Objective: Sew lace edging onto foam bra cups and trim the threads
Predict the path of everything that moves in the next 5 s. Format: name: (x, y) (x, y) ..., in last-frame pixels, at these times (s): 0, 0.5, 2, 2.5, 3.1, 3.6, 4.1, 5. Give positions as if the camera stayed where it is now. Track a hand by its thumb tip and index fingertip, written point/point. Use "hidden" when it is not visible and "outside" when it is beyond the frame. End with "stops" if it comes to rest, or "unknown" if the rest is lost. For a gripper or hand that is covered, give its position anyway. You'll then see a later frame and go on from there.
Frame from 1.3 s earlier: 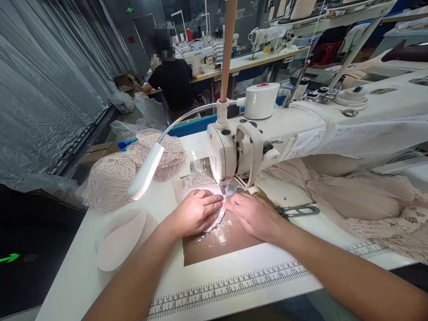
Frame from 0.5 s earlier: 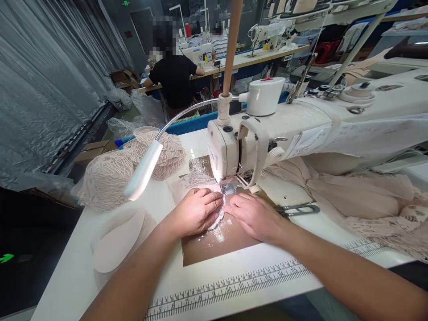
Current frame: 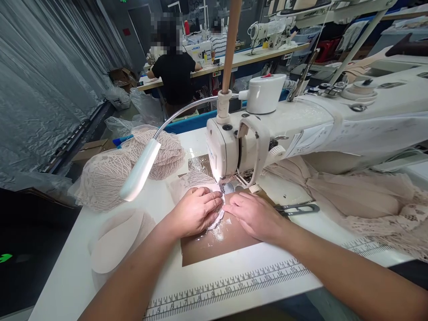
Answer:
pale pink foam bra cup with lace: (203, 195) (201, 195) (198, 194) (195, 190) (186, 185) (179, 193) (173, 194) (173, 194)
pale pink foam bra cup with lace: (120, 243) (120, 243) (120, 243) (120, 243) (120, 243) (120, 243) (142, 258) (226, 239)
left hand: (219, 214)/(225, 202) (222, 211)/(223, 195) (224, 224)/(227, 215) (221, 220)/(226, 207) (206, 195)/(212, 187) (191, 200)/(189, 182) (122, 265)/(128, 245) (226, 221)/(227, 218)
right hand: (239, 211)/(225, 211) (237, 203)/(226, 201) (237, 205)/(225, 204) (237, 208)/(227, 207) (235, 204)/(223, 200) (234, 205)/(223, 202) (234, 205)/(222, 202) (234, 215)/(235, 220)

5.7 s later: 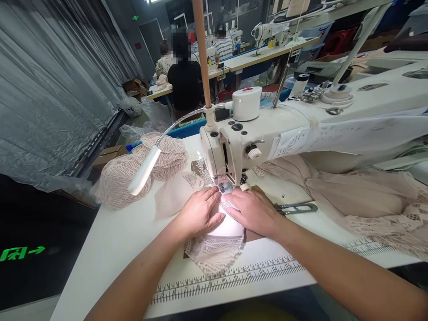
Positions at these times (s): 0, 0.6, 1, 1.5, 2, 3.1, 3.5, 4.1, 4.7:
pale pink foam bra cup with lace: (217, 232) (214, 226) (213, 226) (211, 223) (208, 220) (206, 212) (205, 209) stops
left hand: (225, 215)/(223, 194) (218, 215)/(225, 204) (224, 219)/(224, 208) (220, 215)/(222, 203) (212, 207)/(220, 200) (207, 205)/(206, 203) (204, 207)/(200, 208) (217, 210)/(225, 205) (215, 212)/(224, 200)
right hand: (228, 205)/(229, 205) (236, 200)/(227, 201) (237, 203)/(227, 209) (236, 203)/(226, 206) (237, 200)/(226, 200) (226, 224)/(226, 225) (225, 221)/(220, 217) (225, 221)/(223, 219) (233, 203)/(224, 202)

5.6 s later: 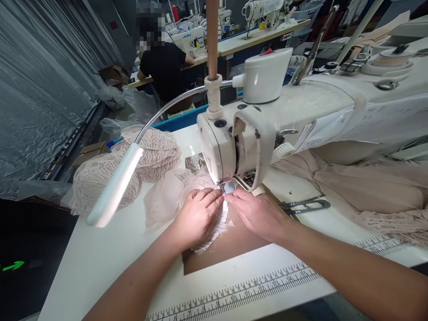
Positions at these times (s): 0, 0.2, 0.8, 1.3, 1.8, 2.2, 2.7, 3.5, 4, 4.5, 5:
pale pink foam bra cup with lace: (203, 212) (203, 211) (202, 207) (201, 206) (202, 205) (202, 204) (204, 202) (201, 199) (201, 198) (197, 195) (195, 192)
left hand: (216, 211)/(226, 198) (214, 209)/(224, 198) (221, 219)/(221, 197) (220, 217)/(217, 216) (220, 213)/(226, 200) (220, 216)/(225, 201) (223, 214)/(225, 194) (221, 219)/(224, 207) (218, 209)/(225, 198) (214, 207)/(225, 197) (212, 203)/(221, 191)
right hand: (237, 202)/(227, 200) (238, 202)/(228, 200) (239, 203)/(227, 201) (238, 208)/(225, 208) (238, 205)/(227, 204) (239, 210)/(228, 211) (238, 209)/(228, 208) (240, 221)/(230, 219) (239, 218)/(229, 217) (239, 205)/(227, 199) (238, 203)/(226, 200)

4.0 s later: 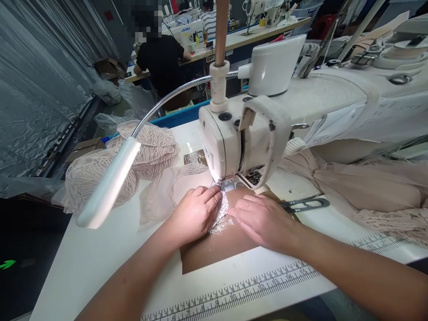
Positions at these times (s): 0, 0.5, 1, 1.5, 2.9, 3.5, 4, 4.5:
pale pink foam bra cup with lace: (200, 196) (196, 193) (194, 190) (208, 216) (204, 205) (201, 205) (198, 204) (197, 202)
left hand: (218, 207)/(225, 196) (213, 205)/(224, 195) (211, 201)/(220, 189) (219, 221)/(214, 210) (213, 206)/(204, 220) (216, 219)/(216, 216) (223, 217)/(227, 200) (223, 217)/(225, 198)
right hand: (239, 216)/(229, 216) (239, 203)/(227, 197) (238, 201)/(226, 198) (239, 199)/(228, 196) (234, 209)/(223, 202) (236, 216)/(237, 222) (236, 216)/(239, 221) (236, 212)/(238, 218)

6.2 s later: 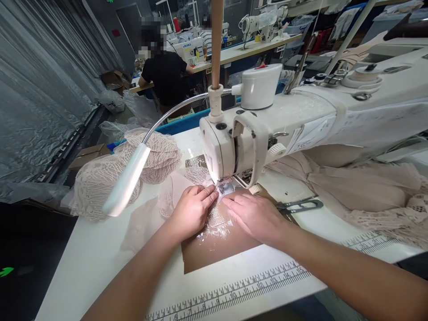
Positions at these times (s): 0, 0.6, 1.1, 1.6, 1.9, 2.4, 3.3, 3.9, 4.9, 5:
pale pink foam bra cup with lace: (187, 192) (174, 190) (172, 201) (213, 270) (214, 258) (210, 279) (219, 280) (226, 271) (237, 290) (237, 293)
black thread snips: (300, 206) (300, 206) (286, 208) (285, 205) (285, 203) (249, 214) (228, 219) (232, 214) (237, 225) (236, 227)
left hand: (208, 204)/(220, 193) (206, 200)/(208, 190) (196, 203)/(202, 202) (224, 289)/(231, 256) (210, 224)/(202, 190) (212, 229)/(213, 224) (211, 221)/(212, 228) (201, 238)/(204, 226) (211, 268)/(204, 264) (222, 270)/(220, 256)
right hand: (232, 208)/(224, 201) (239, 213)/(225, 203) (292, 210)/(282, 212) unknown

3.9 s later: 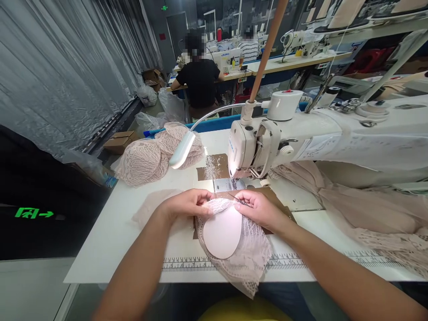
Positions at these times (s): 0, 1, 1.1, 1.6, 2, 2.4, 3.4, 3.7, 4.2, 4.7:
pale pink foam bra cup with lace: (155, 206) (155, 206) (155, 206) (155, 206) (155, 206) (187, 206) (203, 236) (208, 239) (202, 224) (211, 235)
pale pink foam bra cup with lace: (229, 238) (237, 247) (237, 248) (236, 247) (238, 248) (235, 247) (264, 248) stops
black thread snips: (242, 202) (245, 208) (244, 208) (241, 203) (241, 209) (234, 227) (226, 204) (231, 203) (230, 205) (230, 196)
left hand: (215, 211)/(217, 206) (220, 228)/(214, 229) (229, 230)/(227, 226) (229, 208)/(231, 213) (232, 211)/(227, 222) (201, 194)/(200, 182) (212, 207)/(211, 198) (212, 211)/(210, 206) (198, 198)/(196, 202) (218, 207)/(215, 206)
right hand: (236, 206)/(236, 208) (234, 208)/(233, 213) (234, 210)/(231, 214) (239, 205)/(235, 203) (237, 210)/(233, 211) (234, 228)/(224, 221) (218, 207)/(224, 213) (222, 205)/(225, 209) (220, 210)/(228, 212) (219, 199)/(224, 204)

